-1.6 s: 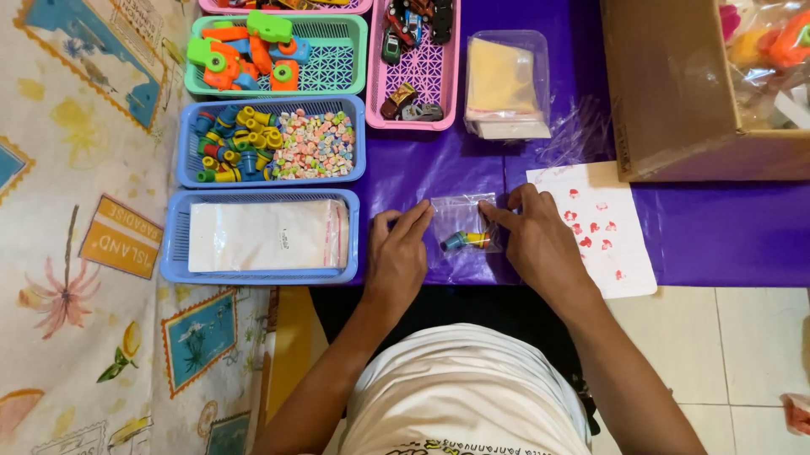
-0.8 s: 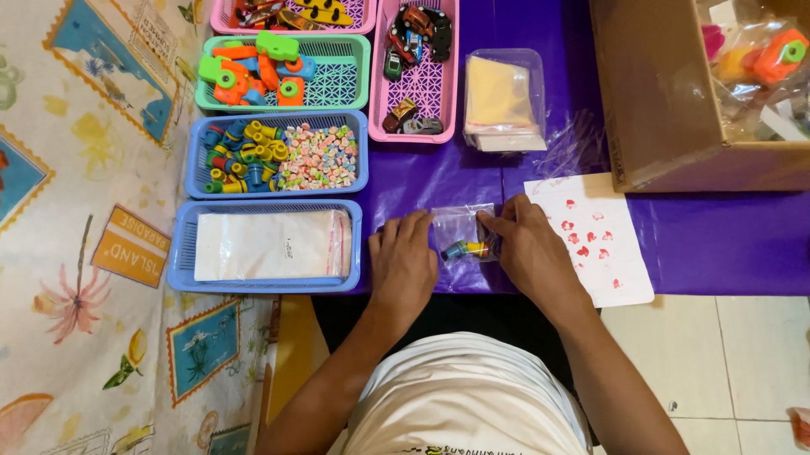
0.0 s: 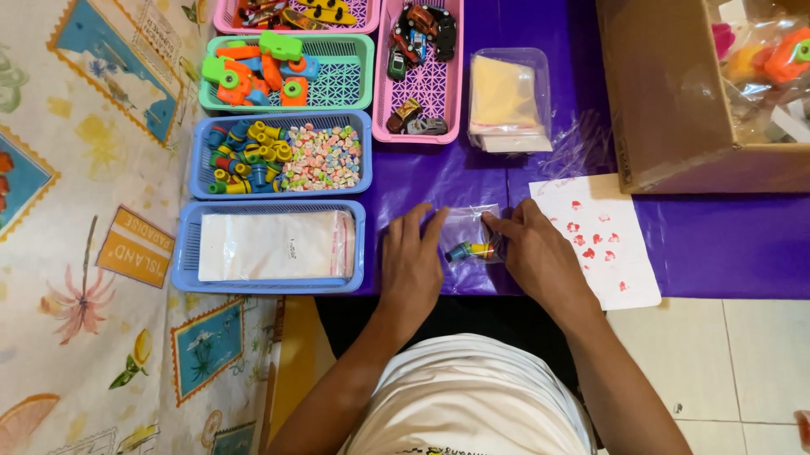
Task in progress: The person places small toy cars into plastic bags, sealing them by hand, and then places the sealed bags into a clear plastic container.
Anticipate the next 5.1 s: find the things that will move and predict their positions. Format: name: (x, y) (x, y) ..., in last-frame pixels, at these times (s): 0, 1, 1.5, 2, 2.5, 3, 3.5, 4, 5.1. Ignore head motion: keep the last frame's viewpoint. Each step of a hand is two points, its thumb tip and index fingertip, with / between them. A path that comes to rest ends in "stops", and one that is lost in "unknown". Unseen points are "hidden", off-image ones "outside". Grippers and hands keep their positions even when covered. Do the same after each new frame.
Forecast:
clear bag of blue and yellow toy stamps: (470, 243) (468, 242) (469, 245) (469, 245) (471, 244) (472, 249) (477, 256) stops
left hand: (430, 247)/(445, 211) (438, 245)/(467, 223) (439, 247)/(465, 228) (437, 247)/(467, 228) (461, 220)/(457, 198) (463, 220)/(463, 211) (474, 230)/(466, 195) (476, 240)/(461, 201) (478, 247)/(459, 201)
right hand: (517, 238)/(487, 225) (507, 248)/(485, 215) (520, 245)/(498, 226) (511, 247)/(495, 231) (507, 250)/(492, 234) (517, 247)/(499, 227) (492, 240)/(494, 234) (512, 235)/(507, 237) (488, 258)/(492, 260)

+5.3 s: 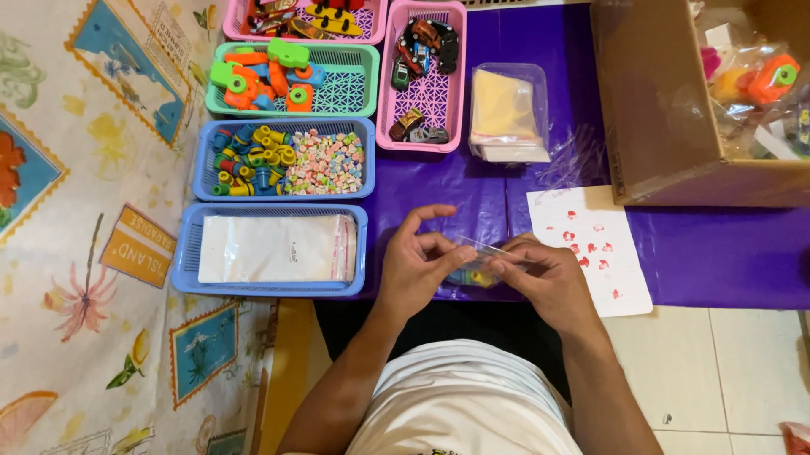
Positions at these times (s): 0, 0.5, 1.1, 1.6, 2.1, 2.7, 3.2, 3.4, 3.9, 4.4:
clear bag of blue and yellow toy stamps: (475, 268) (472, 268) (478, 265) (487, 267) (491, 260) (493, 260) (503, 265) (499, 266) (492, 262) (501, 261)
left hand: (472, 252)/(453, 210) (467, 253)/(447, 213) (480, 257)/(449, 202) (471, 254)/(451, 190) (420, 224)/(380, 165) (481, 250)/(440, 174) (477, 250)/(427, 174) (491, 251)/(453, 183) (463, 232)/(433, 174) (482, 245)/(448, 178)
right hand: (491, 266)/(490, 269) (504, 267)/(493, 260) (513, 275)/(500, 217) (521, 264)/(515, 266) (530, 254)/(522, 260) (515, 261)/(511, 263) (533, 257)/(528, 267) (517, 259)/(516, 271) (522, 251)/(520, 267) (534, 247)/(529, 260)

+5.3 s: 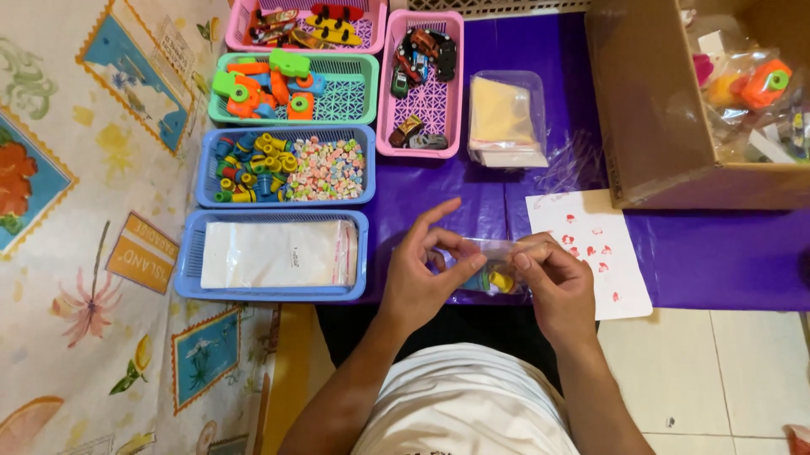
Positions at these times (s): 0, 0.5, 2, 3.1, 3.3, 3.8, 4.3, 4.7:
left hand: (481, 263)/(457, 204) (471, 255)/(451, 203) (458, 245)/(462, 239) (461, 252)/(465, 248) stops
right hand: (517, 254)/(517, 277) (516, 254)/(513, 273) (515, 255)/(497, 258) (511, 258)/(494, 258) (509, 258)/(493, 256) (512, 262)/(505, 256) (515, 260)/(515, 263) (514, 258)/(515, 263)

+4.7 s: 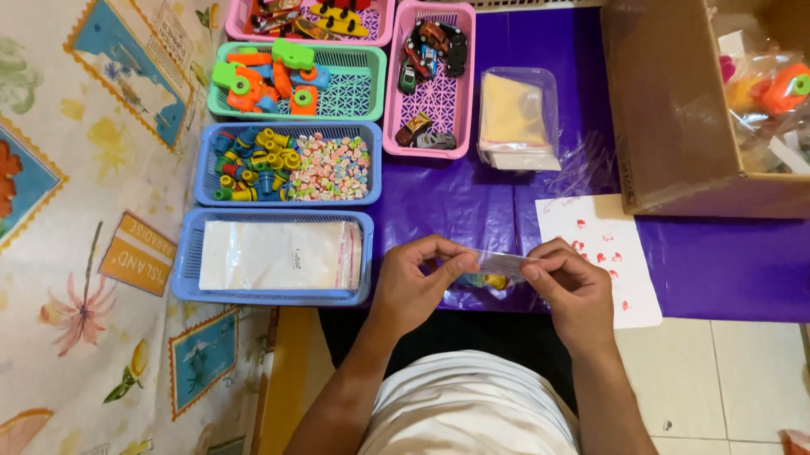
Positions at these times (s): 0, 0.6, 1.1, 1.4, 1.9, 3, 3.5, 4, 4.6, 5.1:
clear bag of blue and yellow toy stamps: (487, 274) (484, 274) (476, 264) (477, 267) (477, 268) (481, 270) (488, 260) outside (742, 94) (742, 94)
left hand: (473, 256)/(474, 255) (470, 252)/(469, 252) (461, 247)/(463, 244) (461, 249)/(463, 245) (462, 251)/(463, 248) (464, 253)/(464, 251) (456, 230)/(462, 224) (474, 235)/(480, 231) (478, 226)/(479, 210) (515, 146)/(520, 128)
right hand: (525, 266)/(526, 271) (519, 265)/(519, 273) (519, 263)/(511, 262) (522, 266)/(512, 261) (522, 266)/(513, 261) (522, 269)/(514, 264) (493, 288)/(498, 272) outside (548, 139)/(534, 137) (534, 147)/(526, 152)

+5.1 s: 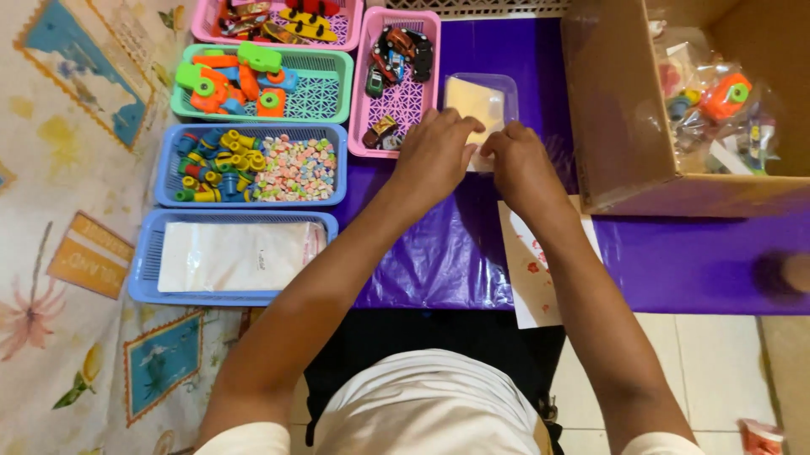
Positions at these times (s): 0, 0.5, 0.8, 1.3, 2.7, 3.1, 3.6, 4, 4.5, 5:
empty clear plastic bag: hidden hidden hidden (474, 122) (462, 201) (437, 214) (425, 237) (413, 232) stops
left hand: (474, 150)/(479, 132) (481, 152)/(477, 140) (471, 152)/(472, 147) (468, 134)/(466, 136) (442, 212)/(443, 200) (423, 234)/(418, 220) (415, 254)/(412, 234) (409, 265)/(415, 207) (407, 261)/(409, 243) (385, 244)/(411, 232)
right hand: (496, 151)/(488, 155) (507, 150)/(496, 147) (504, 151)/(490, 156) (480, 151)/(478, 144) (484, 198)/(480, 208) (455, 221)/(461, 207) (447, 240)/(449, 237) (448, 242)/(439, 250) (456, 242)/(442, 247) (433, 92)/(418, 75)

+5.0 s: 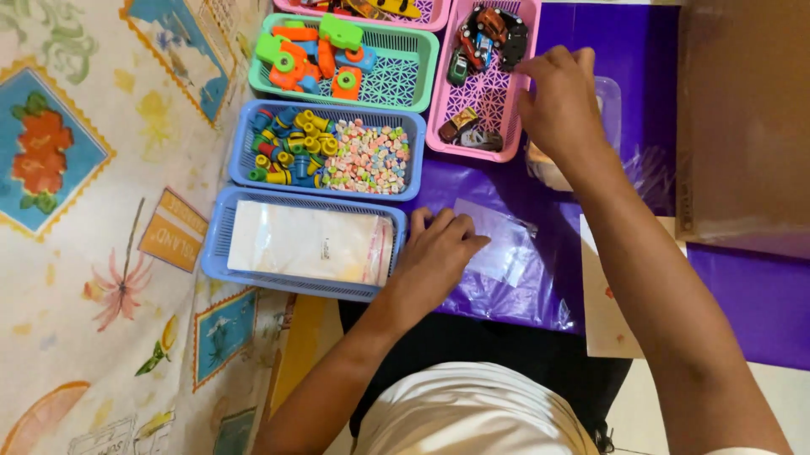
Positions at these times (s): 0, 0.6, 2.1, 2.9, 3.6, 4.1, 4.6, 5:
black toy car: (513, 49) (510, 78) (536, 291) (542, 297) (542, 297) (552, 296) (533, 289) (544, 304)
left hand: (456, 250)/(486, 241) (491, 241)/(503, 226) (523, 287)/(522, 276) (529, 301)/(539, 281) (525, 302)/(500, 274) (545, 316)/(547, 269) (537, 302)/(549, 274) (541, 316)/(552, 288)
right hand: (529, 90)/(514, 70) (512, 80)/(511, 80) (549, 302)/(556, 283) (558, 301)/(568, 289) (560, 305)/(570, 291) (559, 299)/(564, 285) (547, 294)/(554, 271) (548, 315)/(567, 294)

